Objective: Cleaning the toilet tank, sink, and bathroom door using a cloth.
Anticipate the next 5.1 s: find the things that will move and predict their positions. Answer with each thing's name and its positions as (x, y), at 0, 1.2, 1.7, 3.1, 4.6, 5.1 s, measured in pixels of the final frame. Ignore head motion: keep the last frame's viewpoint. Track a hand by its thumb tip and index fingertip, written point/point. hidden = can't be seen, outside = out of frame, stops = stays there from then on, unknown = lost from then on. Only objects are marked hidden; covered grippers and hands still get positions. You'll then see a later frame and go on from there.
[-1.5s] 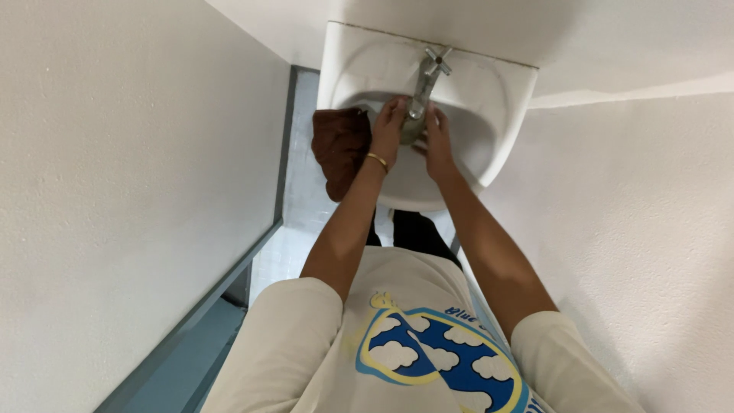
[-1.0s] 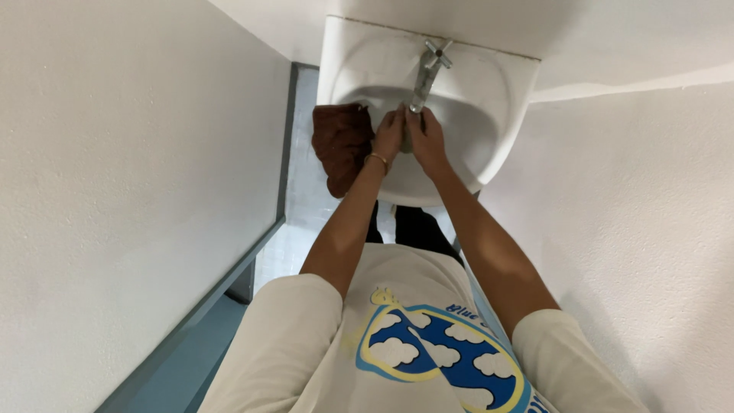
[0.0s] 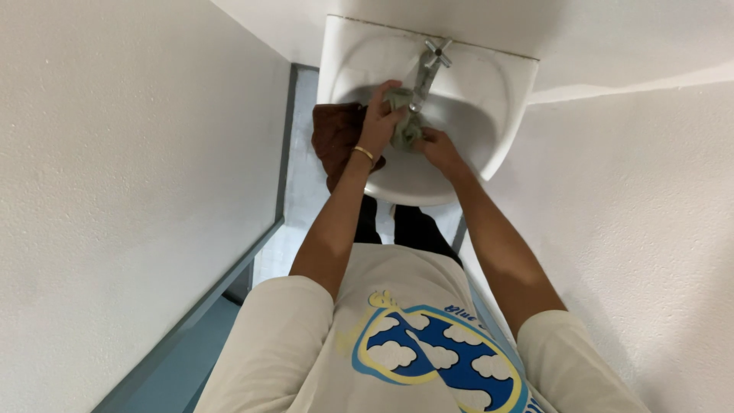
left hand: (405, 105)/(401, 81) (377, 111)/(375, 88) (394, 99)/(375, 66) (405, 120)/(389, 90) (398, 110)/(394, 99) (394, 97)/(395, 96)
right hand: (409, 142)/(414, 129) (427, 139)/(436, 127) (450, 116)/(433, 107) (420, 108)/(421, 102) (407, 121)/(413, 115) (429, 102)/(420, 108)

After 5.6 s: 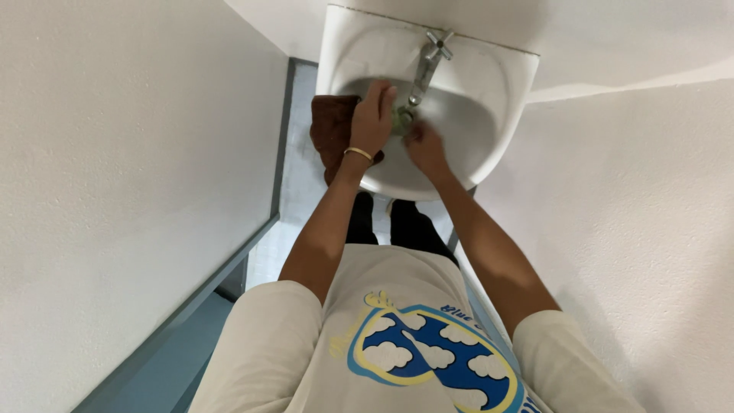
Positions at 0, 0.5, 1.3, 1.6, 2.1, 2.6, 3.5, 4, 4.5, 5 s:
left hand: (390, 89)/(393, 88) (368, 82)/(372, 80) (365, 68)/(351, 69) (397, 113)/(387, 115) (405, 114)/(395, 118) (383, 99)/(384, 97) (384, 114)/(378, 111) (391, 97)/(385, 98) (374, 89)/(375, 88) (384, 92)/(384, 92)
right hand: (406, 135)/(410, 130) (429, 121)/(429, 108) (409, 121)/(405, 107) (408, 117)/(413, 102) (415, 120)/(422, 92) (405, 117)/(411, 111) (408, 118)/(412, 109) (411, 108)/(415, 95) (426, 103)/(425, 105) (410, 118)/(414, 115)

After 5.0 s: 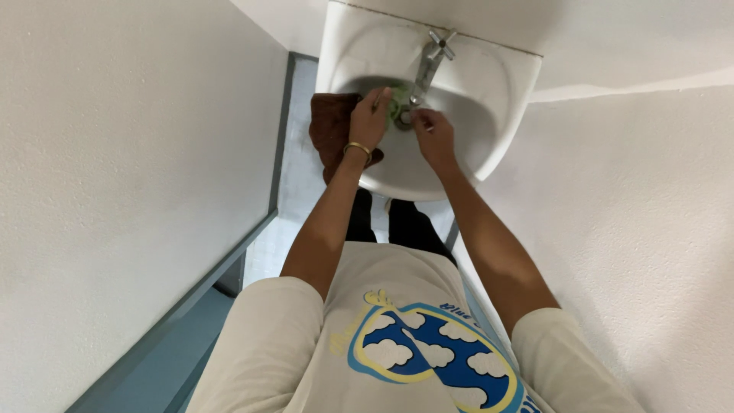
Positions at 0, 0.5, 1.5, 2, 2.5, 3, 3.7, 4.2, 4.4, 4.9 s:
green striped cloth: (398, 104) (401, 116) (394, 120) (394, 110) (388, 109) (389, 109) (385, 109) (389, 103) (399, 110) (399, 115)
left hand: (387, 89)/(387, 89) (392, 99)/(384, 93) (379, 101)/(385, 96) (370, 84)/(368, 79) (368, 85)/(363, 79) (366, 86)/(360, 84) (356, 90)/(342, 83) (352, 85)/(339, 78) (369, 92)/(358, 77) (373, 103)/(363, 89)
right hand: (413, 116)/(417, 112) (418, 117)/(423, 102) (406, 133)/(407, 136) (413, 112)/(412, 111) (408, 124)/(408, 126) (415, 116)/(410, 119) (419, 116)/(424, 115) (439, 106)/(445, 112) (442, 107)/(436, 110) (419, 129)/(429, 105)

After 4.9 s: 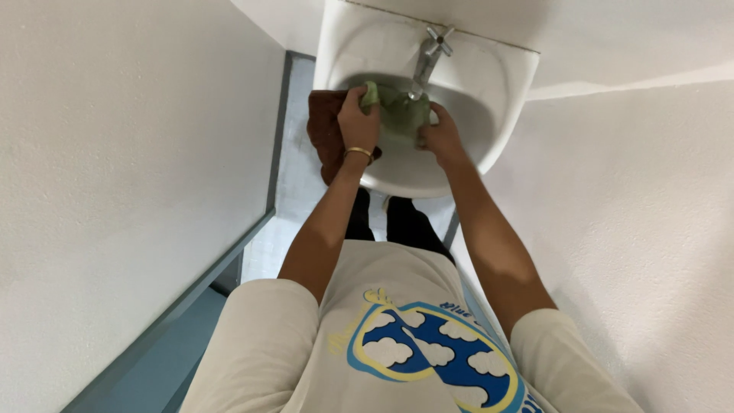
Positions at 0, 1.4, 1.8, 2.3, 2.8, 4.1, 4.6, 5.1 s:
green striped cloth: (400, 114) (386, 94) (383, 98) (384, 97) (385, 93) (399, 111) (396, 112) (401, 117)
left hand: (375, 101)/(365, 87) (401, 109)/(403, 105) (395, 108)/(395, 105) (397, 103)/(396, 103) (401, 110)/(397, 98) (388, 103)/(399, 86) (377, 91)/(387, 77) (382, 132)/(380, 73)
right hand: (420, 128)/(429, 104) (409, 114)/(417, 100) (401, 115)/(408, 94) (405, 113)/(410, 101) (410, 104)/(408, 96) (402, 128)/(405, 109) (412, 121)/(417, 114) (427, 106)/(425, 102)

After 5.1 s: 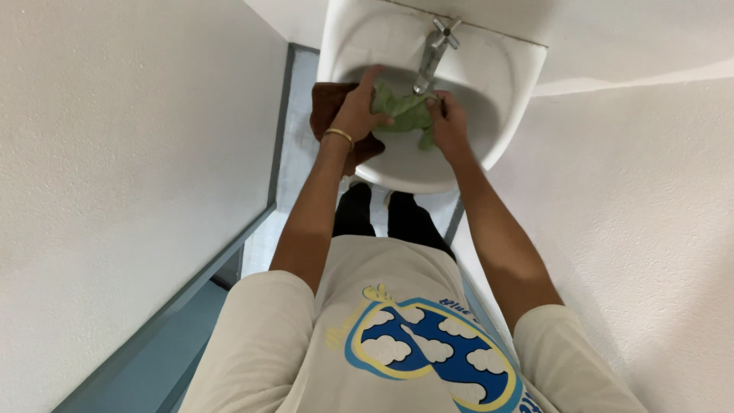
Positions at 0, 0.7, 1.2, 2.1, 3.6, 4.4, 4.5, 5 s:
left hand: (383, 128)/(383, 68) (370, 84)/(377, 72) (384, 91)/(380, 83) (387, 83)/(382, 82) (407, 90)/(396, 87) (397, 81)/(393, 95) (400, 80)/(382, 83) (400, 80)/(394, 85)
right hand: (430, 102)/(428, 98) (438, 94)/(433, 95) (429, 105)/(420, 105) (421, 103)/(424, 94) (417, 78)/(409, 94) (432, 97)/(428, 94) (428, 100)/(425, 88) (414, 94)/(414, 92)

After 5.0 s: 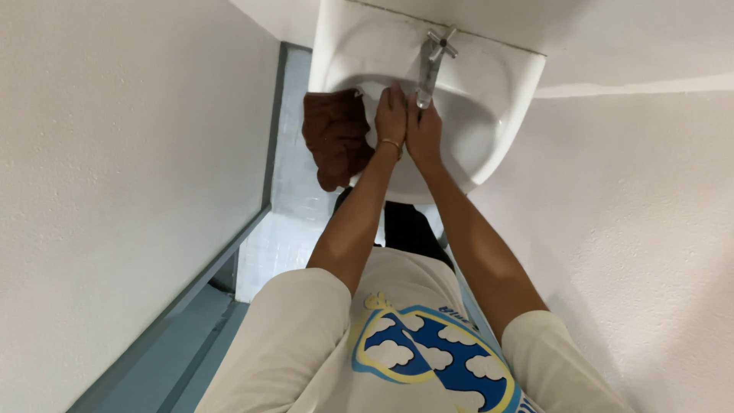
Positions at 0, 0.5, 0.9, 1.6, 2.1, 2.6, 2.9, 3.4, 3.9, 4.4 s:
green striped cloth: (408, 112) (409, 115) (409, 118) (411, 121) (413, 122) (405, 135) (389, 129) (415, 142) (462, 137) (445, 143)
chrome cross-shaped tap handle: (443, 42) (443, 42) (443, 42) (443, 42) (443, 42) (437, 47) (437, 55) (447, 58) stops
left hand: (396, 84)/(390, 87) (397, 80)/(412, 109) (399, 82)/(389, 92) (403, 84)/(405, 86) (400, 87)/(411, 115) (404, 122)/(396, 124) (394, 131)/(373, 108) (424, 143)/(412, 112) (424, 147)/(415, 125) (401, 127)/(399, 123)
right hand: (411, 98)/(410, 94) (411, 94)/(408, 113) (426, 102)/(423, 90) (410, 98)/(415, 93) (414, 107)/(425, 114) (422, 50)/(445, 29) (423, 66)/(448, 31) (412, 153)/(424, 126) (506, 125)/(499, 118) (504, 153)/(499, 123)

